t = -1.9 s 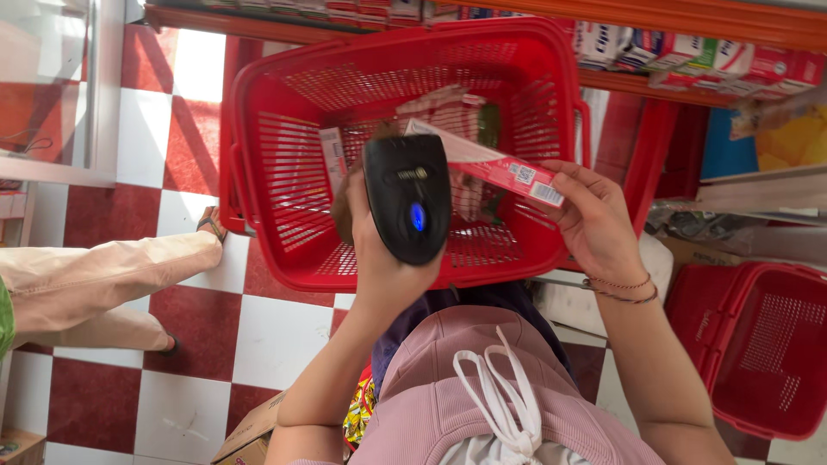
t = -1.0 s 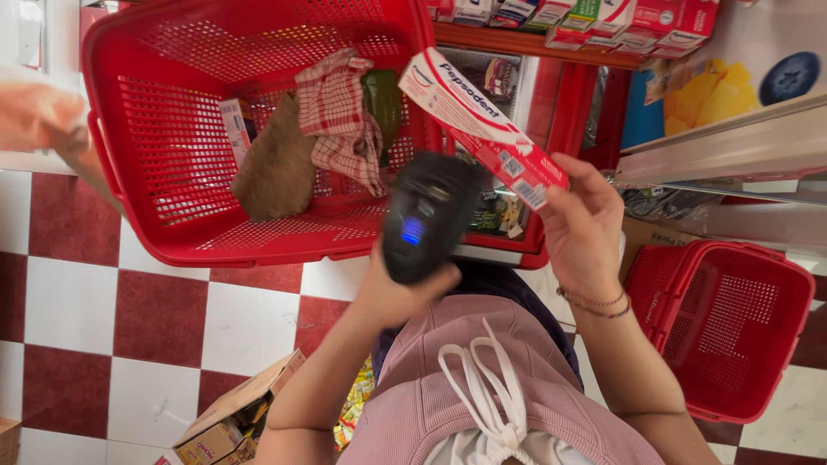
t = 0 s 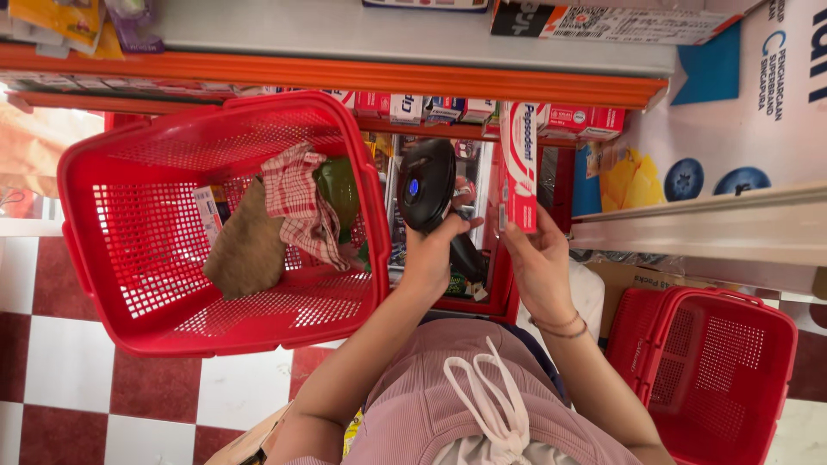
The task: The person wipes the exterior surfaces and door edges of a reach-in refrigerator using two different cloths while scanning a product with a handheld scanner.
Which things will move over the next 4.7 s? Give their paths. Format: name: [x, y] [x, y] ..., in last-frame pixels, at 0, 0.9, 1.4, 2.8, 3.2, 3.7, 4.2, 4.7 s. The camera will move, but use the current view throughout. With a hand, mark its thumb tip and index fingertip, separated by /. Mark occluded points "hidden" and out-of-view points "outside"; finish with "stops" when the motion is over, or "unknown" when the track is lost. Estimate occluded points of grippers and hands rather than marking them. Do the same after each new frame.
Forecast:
black handheld barcode scanner: [433, 198] [459, 136] [463, 136] [281, 253] stops
red and white Pepsodent toothpaste box: [519, 165] [513, 122] [517, 110] hidden hidden hidden hidden hidden
blue and white Ciptadent toothpaste box: [211, 211] [211, 211] [211, 211] [211, 211] [211, 211] [225, 230] [239, 250] [256, 246]
olive green cloth: [246, 245] [246, 245] [246, 245] [246, 245] [270, 202] [185, 240] [51, 222] [64, 240]
red and white checkered cloth: [301, 203] [301, 203] [301, 203] [270, 199] [286, 194] [287, 210] [303, 205] [303, 205]
left hand: [463, 224]/[456, 180] [491, 167]/[485, 134] [496, 167]/[491, 135] [280, 254]/[282, 237] [257, 221]/[253, 210] [147, 221]/[159, 179] [45, 263]/[32, 228] [11, 295]/[3, 236]
right hand: [510, 225]/[513, 196] [506, 145]/[526, 119] [510, 126]/[526, 103] [243, 181]/[236, 170] [266, 171]/[260, 160] [251, 203]/[245, 191] [215, 242]/[238, 210] [246, 229]/[234, 235]

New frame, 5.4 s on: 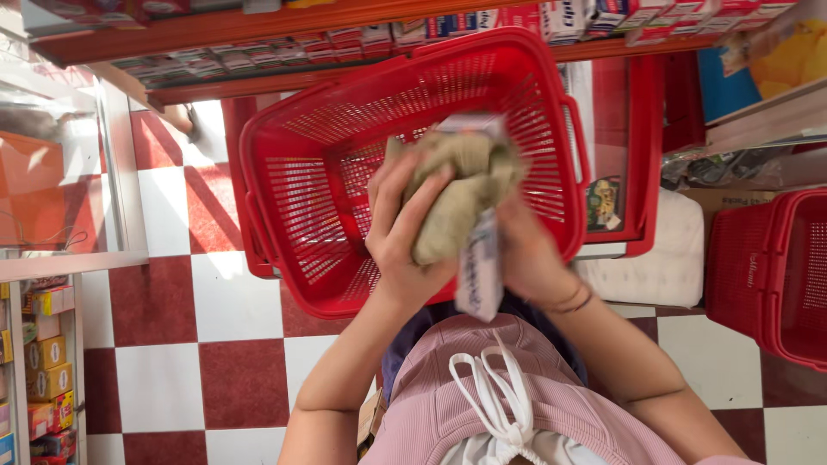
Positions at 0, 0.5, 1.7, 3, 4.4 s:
blue and white Ciptadent toothpaste box: [478, 226] [667, 125] [798, 236] [693, 219] [782, 170]
olive green cloth: [459, 187] [608, 250] outside [614, 150] outside
left hand: [465, 211]/[445, 167] [588, 274]/[585, 251] outside [573, 136]/[557, 127] outside
right hand: [507, 201]/[476, 173] [705, 151]/[629, 143] [813, 206]/[761, 149] [717, 196]/[673, 170] [805, 150]/[755, 117]

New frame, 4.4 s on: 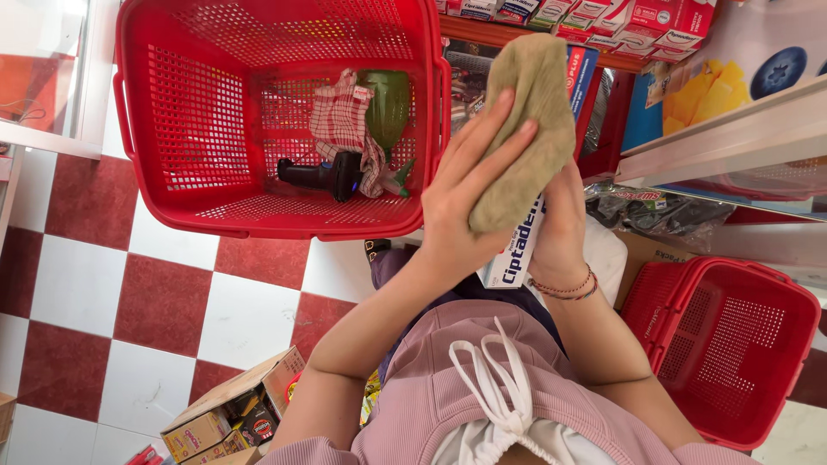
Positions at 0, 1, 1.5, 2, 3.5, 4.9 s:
blue and white Ciptadent toothpaste box: [540, 181] [515, 159] [468, 93] [406, 146] [297, 251] [318, 82]
olive green cloth: [527, 129] [472, 133] [352, 235] [214, 145] [201, 135] [201, 135]
red and white checkered cloth: [346, 125] [346, 125] [346, 125] [346, 125] [291, 126] [278, 202]
left hand: [533, 185]/[528, 124] [480, 193]/[461, 121] [338, 252]/[315, 218] [288, 159]/[274, 107] [276, 214]/[269, 137] [281, 215]/[261, 139]
right hand: [550, 162]/[531, 125] [511, 171]/[507, 132] [497, 85]/[468, 45] [442, 132]/[403, 116] [366, 163]/[343, 130] [297, 114]/[356, 71]

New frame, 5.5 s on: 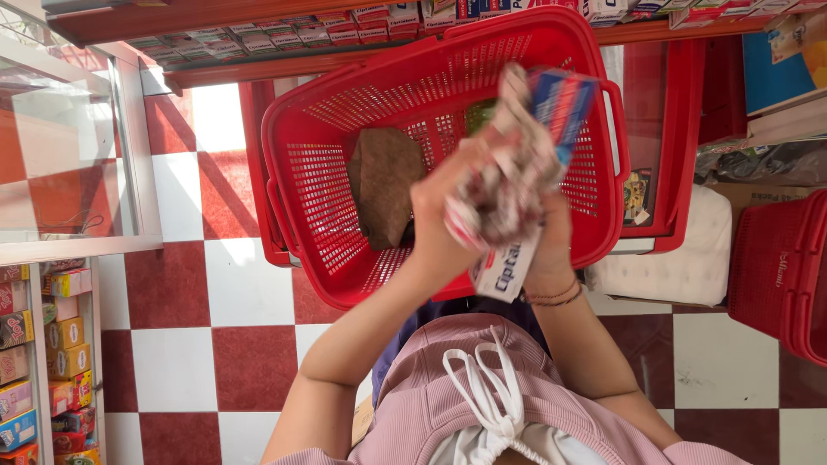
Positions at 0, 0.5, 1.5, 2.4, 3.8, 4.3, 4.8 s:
black handheld barcode scanner: [446, 207] [446, 207] [455, 197] [533, 152] [601, 131] [596, 114] [629, 112]
blue and white Ciptadent toothpaste box: [536, 181] [660, 172] [617, 93] [605, 97] [664, 80] [641, 74] [646, 85]
red and white checkered cloth: [504, 168] [515, 231] [405, 164] stops
left hand: [509, 202]/[488, 140] [537, 252]/[501, 182] [445, 197]/[440, 189] [571, 208]/[554, 176] [621, 167]/[624, 131] [623, 154]/[617, 131] [641, 145]/[636, 120]
right hand: [541, 185]/[507, 168] [654, 196]/[670, 124] [633, 117]/[591, 99] [597, 144]/[594, 73] [663, 144]/[667, 80] [635, 151]/[657, 81] [656, 164]/[676, 123]

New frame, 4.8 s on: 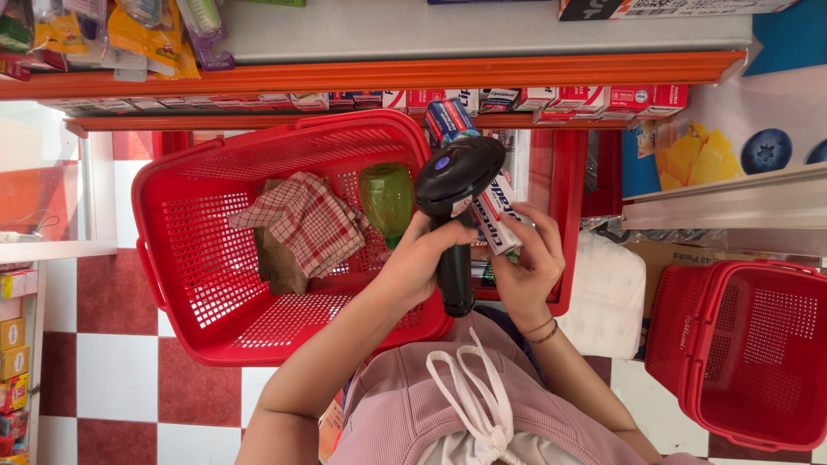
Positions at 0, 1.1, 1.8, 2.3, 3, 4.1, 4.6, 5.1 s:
black handheld barcode scanner: [457, 200] [388, 170] [363, 187] [333, 191] [321, 232] [508, 296] [571, 328] [639, 337]
blue and white Ciptadent toothpaste box: [474, 177] [466, 122] [457, 102] [457, 102] hidden hidden hidden hidden
olive green cloth: [278, 261] [278, 261] [278, 261] [278, 261] [278, 261] [430, 252] [497, 268] [569, 270]
red and white checkered cloth: [305, 222] [305, 222] [305, 222] [305, 222] [305, 222] [484, 253] [569, 283] [659, 294]
red plastic shopping basket: [295, 239] [295, 239] [295, 239] [292, 233] [287, 246] [519, 323] [620, 351] [720, 372]
green spray bottle: [386, 201] [386, 201] [386, 201] [386, 201] [386, 201] [561, 335] [628, 379] [702, 393]
left hand: [468, 231]/[471, 205] [414, 202]/[420, 171] [392, 222]/[395, 208] [355, 213]/[329, 193] [185, 212]/[116, 166] [442, 214]/[447, 150] [581, 237]/[612, 186] [674, 238]/[698, 210]
right hand: [498, 244]/[504, 212] [450, 155]/[476, 133] [457, 125]/[483, 104] [436, 246]/[432, 208] [438, 279]/[444, 218] [585, 452]/[623, 414] outside/[671, 458] outside

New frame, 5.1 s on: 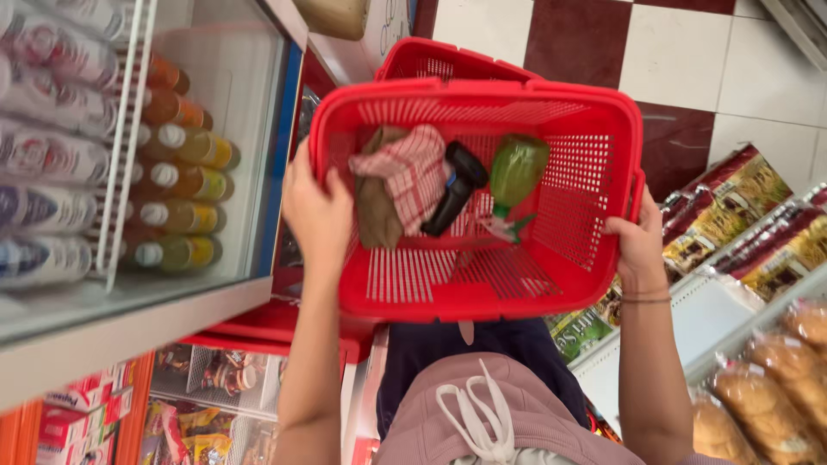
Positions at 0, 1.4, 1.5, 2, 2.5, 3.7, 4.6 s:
black handheld barcode scanner: [455, 185] [446, 165] stops
olive green cloth: [376, 207] [384, 160] [384, 160] [384, 160] [397, 139] [491, 39] [530, 91]
red and white checkered cloth: [407, 172] [437, 121] stops
red plastic shopping basket: [472, 200] [454, 158] [456, 154] [453, 151] [461, 142] [517, 57] [517, 57]
green spray bottle: [516, 174] [519, 117] stops
left hand: [334, 174]/[312, 138] [371, 127]/[371, 97] [376, 141]/[373, 102] [419, 153]/[401, 131] [414, 150]/[406, 146] [478, 93]/[454, 111] [548, 48]/outside
right hand: [605, 231]/[615, 176] [518, 214]/[548, 187] [519, 208]/[552, 183] [526, 203]/[553, 174] [538, 194]/[559, 164] [527, 5]/outside [565, 57]/[536, 12]

